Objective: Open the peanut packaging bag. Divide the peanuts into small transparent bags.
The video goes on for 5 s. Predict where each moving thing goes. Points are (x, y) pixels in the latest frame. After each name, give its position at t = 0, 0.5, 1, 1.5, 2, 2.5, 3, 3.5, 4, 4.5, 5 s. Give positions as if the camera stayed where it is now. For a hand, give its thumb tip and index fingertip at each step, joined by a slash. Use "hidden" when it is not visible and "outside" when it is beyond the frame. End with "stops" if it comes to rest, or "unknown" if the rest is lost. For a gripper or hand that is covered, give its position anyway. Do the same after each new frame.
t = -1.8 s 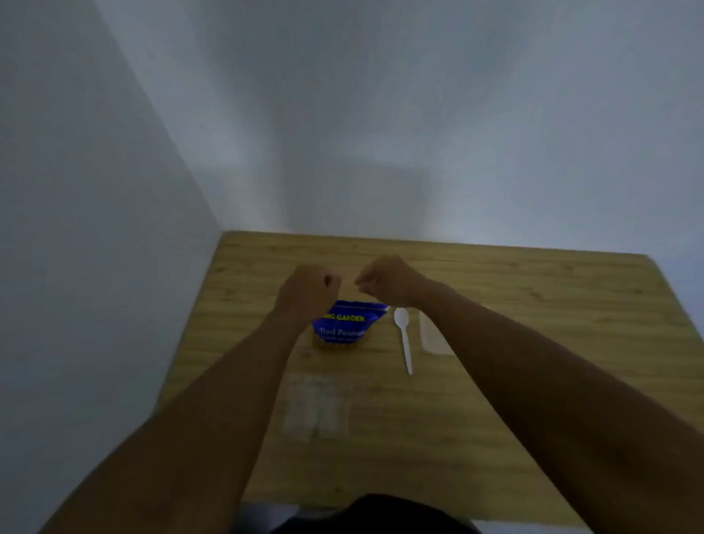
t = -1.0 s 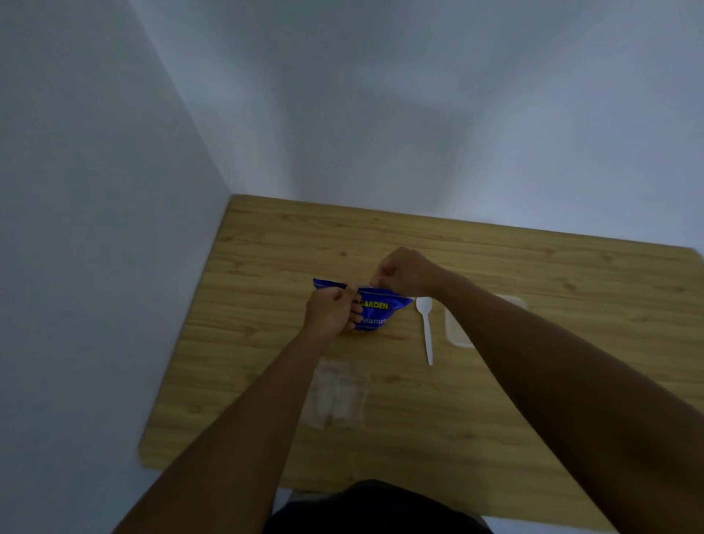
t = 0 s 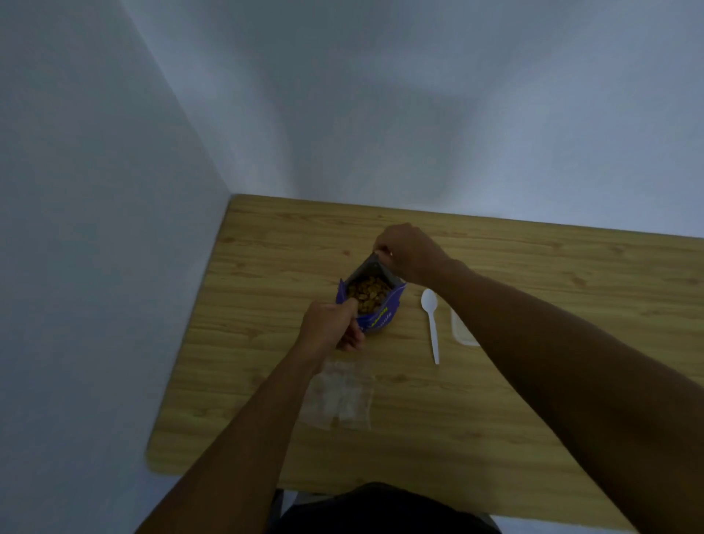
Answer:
white plastic spoon: (432, 323) (430, 318) (420, 301) (396, 280) (389, 295) (395, 292) stops
small transparent bag: hidden hidden hidden hidden hidden (352, 397) (361, 401) (370, 374) (381, 370) (386, 369) (394, 364)
left hand: (354, 311)/(359, 328) (339, 282)/(331, 292) (338, 283)/(337, 280) (336, 280)/(338, 283) (323, 288)/(327, 279) (326, 385)/(330, 377) (326, 390)/(331, 376) (360, 352)/(370, 353) (367, 335)/(382, 341) (376, 333)/(389, 339) (379, 325)/(395, 333)
right hand: (380, 250)/(380, 254) (431, 315)/(431, 303) (421, 317)/(427, 301) (398, 270)/(399, 269) (379, 288)/(393, 270) (375, 386)/(373, 368) (377, 396)/(382, 392) (381, 362)/(382, 350) (390, 337)/(380, 323) (396, 332)/(389, 323) (399, 333)/(398, 328)

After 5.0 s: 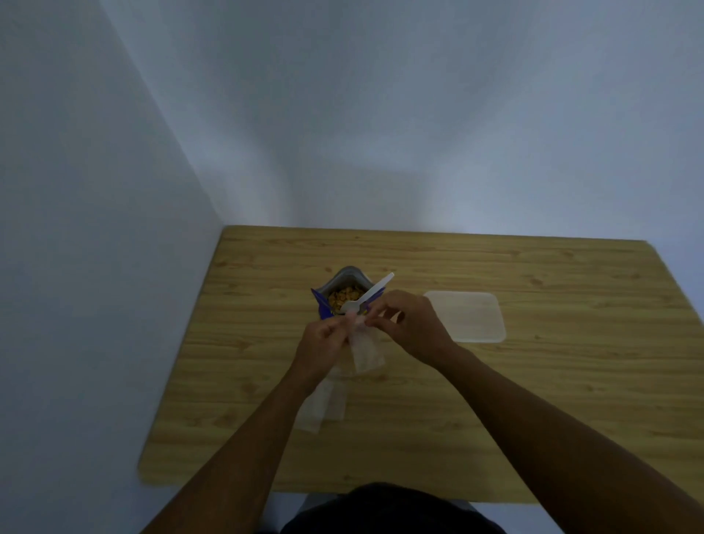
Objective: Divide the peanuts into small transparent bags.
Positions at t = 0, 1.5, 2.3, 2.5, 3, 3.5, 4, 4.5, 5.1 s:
small transparent bag: (366, 345) (364, 336) (352, 320) (348, 319) (332, 313) (312, 298) stops
left hand: (352, 313)/(367, 320) (366, 309)/(356, 320) (370, 326)/(365, 299) (370, 329)/(360, 296) (346, 317)/(340, 301) (318, 302)/(316, 287) (319, 305)/(315, 288) (317, 308)/(316, 290) (317, 304)/(312, 285)
right hand: (371, 322)/(370, 317) (372, 321)/(368, 319) (366, 313)/(362, 311) (363, 314)/(358, 311) (348, 307)/(342, 302) (374, 280)/(376, 288) (373, 272)/(371, 269) (368, 281)/(366, 279) (380, 279)/(378, 283)

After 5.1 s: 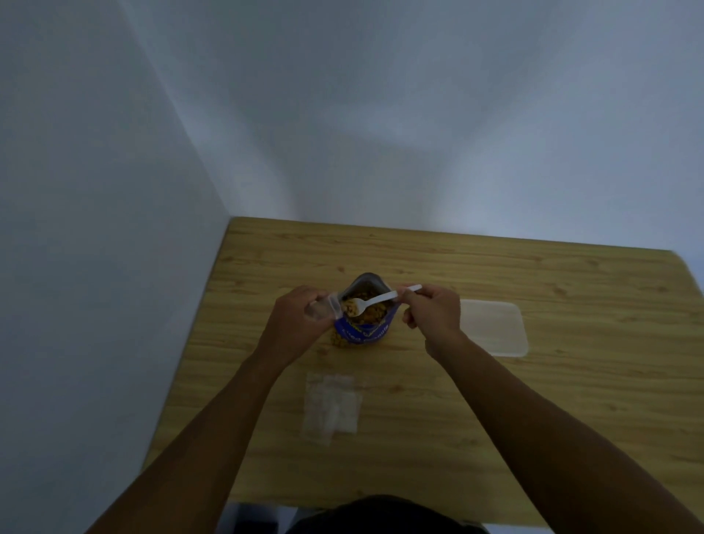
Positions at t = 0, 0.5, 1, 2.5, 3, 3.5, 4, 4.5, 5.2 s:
white plastic spoon: (381, 298) (410, 276) (396, 271) (378, 298) (370, 302) (368, 308) (374, 305) (401, 288) (390, 261)
small transparent bag: (324, 308) (337, 296) (353, 292) (323, 308) (324, 308) (323, 308) (323, 309) (326, 298) (360, 282)
left hand: (334, 314)/(329, 293) (347, 305)/(340, 285) (368, 301)/(358, 287) (330, 309)/(325, 286) (333, 312)/(328, 287) (333, 310)/(328, 285) (334, 309)/(330, 290) (334, 305)/(325, 303) (376, 288)/(363, 283)
right hand: (403, 289)/(400, 293) (436, 270)/(434, 270) (418, 262)/(417, 262) (391, 285)/(388, 284) (384, 292)/(381, 289) (378, 304)/(372, 300) (392, 294)/(388, 294) (428, 284)/(426, 284) (408, 247)/(406, 246)

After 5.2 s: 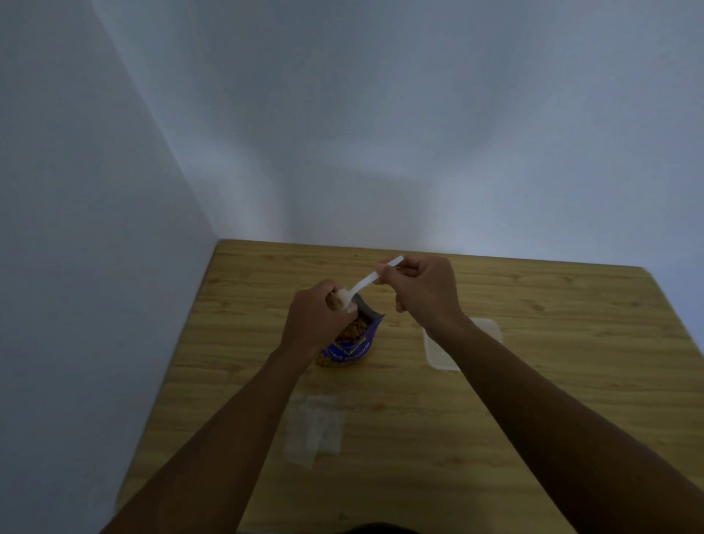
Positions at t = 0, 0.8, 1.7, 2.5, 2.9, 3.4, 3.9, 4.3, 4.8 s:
white plastic spoon: (367, 280) (362, 323) stops
small transparent bag: (339, 301) (317, 322) (385, 418) (395, 429) (399, 434) stops
small transparent bag: hidden hidden hidden (324, 424) (318, 424) (322, 424) (350, 382) (361, 367) (374, 364)
left hand: (355, 306)/(343, 301) (315, 310)/(321, 310) (371, 395)/(373, 405) (312, 413)/(304, 402) (307, 425)/(298, 414) (311, 404)/(315, 410) (344, 356)/(349, 371) (358, 345)/(364, 354) (362, 321)/(369, 348)
right hand: (383, 266)/(381, 265) (380, 306)/(383, 298) (401, 397)/(399, 405) (383, 412)/(379, 406) (324, 422)/(329, 408) (333, 406)/(326, 396) (365, 359)/(358, 342) (378, 349)/(368, 332) (380, 337)/(378, 333)

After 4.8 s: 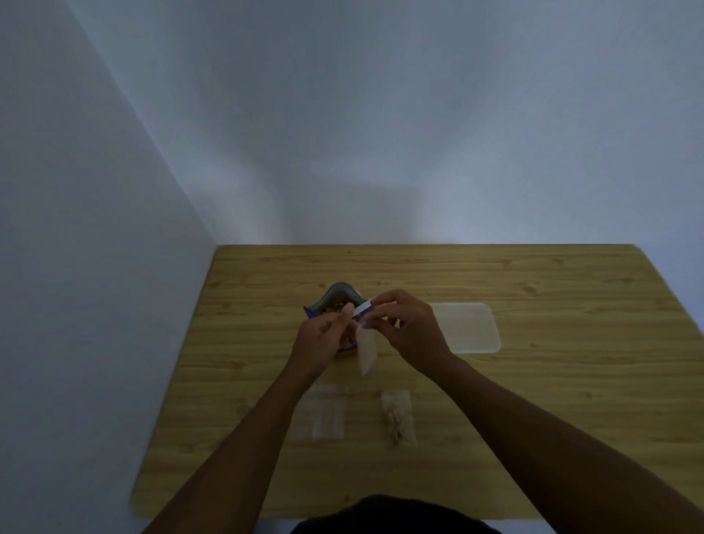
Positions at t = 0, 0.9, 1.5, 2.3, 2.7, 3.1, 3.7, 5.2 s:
white plastic spoon: (360, 309) hidden hidden (352, 296) (362, 303) (358, 312) (361, 306) (361, 264)
small transparent bag: (365, 347) (353, 340) (343, 319) (308, 318) (311, 320) (309, 322) (303, 316) (309, 297)
left hand: (350, 306)/(360, 332) (369, 335)/(370, 308) (356, 333)/(357, 315) (326, 330)/(315, 310) (327, 334)/(320, 315) (327, 335)/(319, 315) (321, 326)/(310, 311) (326, 301)/(316, 290)
right hand: (370, 322)/(367, 318) (371, 311)/(365, 312) (362, 314)/(357, 313) (354, 287)/(360, 292) (366, 284)/(361, 288) (367, 301)/(363, 299) (382, 295)/(379, 297) (376, 246)/(374, 241)

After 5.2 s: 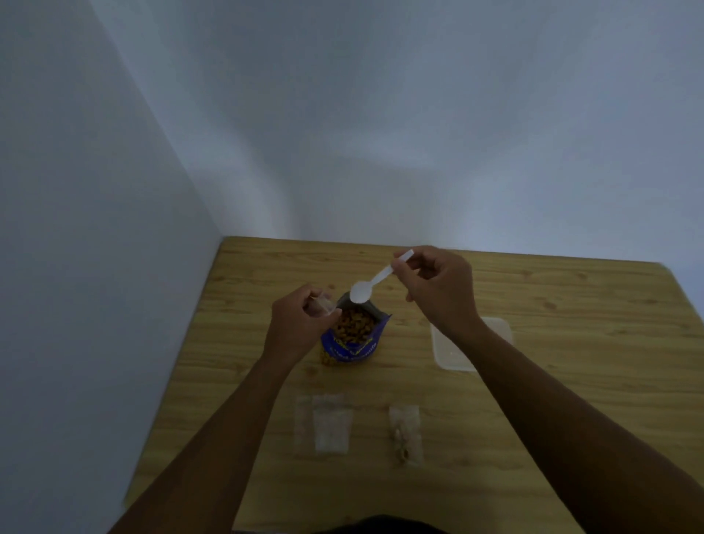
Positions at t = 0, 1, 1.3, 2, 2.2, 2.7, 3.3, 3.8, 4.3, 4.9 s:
white plastic spoon: (381, 276) (354, 322) (356, 323) (399, 298) (400, 283) (383, 272) (392, 281) (381, 335) stops
small transparent bag: (321, 306) (308, 322) (309, 321) (322, 310) (336, 303) (351, 294) (321, 293) (326, 316) (379, 343) (408, 414)
left hand: (339, 312)/(329, 299) (325, 322)/(318, 320) (324, 323)/(314, 323) (337, 318)/(331, 306) (348, 312)/(340, 298) (366, 303)/(357, 293) (338, 286)/(333, 288) (306, 276)/(340, 282) (366, 321)/(376, 316) (397, 399)/(402, 393)
right hand: (399, 259)/(398, 254) (371, 311)/(367, 306) (376, 311)/(371, 310) (426, 291)/(423, 293) (429, 274)/(423, 276) (394, 260)/(392, 260) (413, 266)/(411, 261) (350, 324)/(357, 311) (391, 328)/(387, 327) (425, 398)/(423, 403)

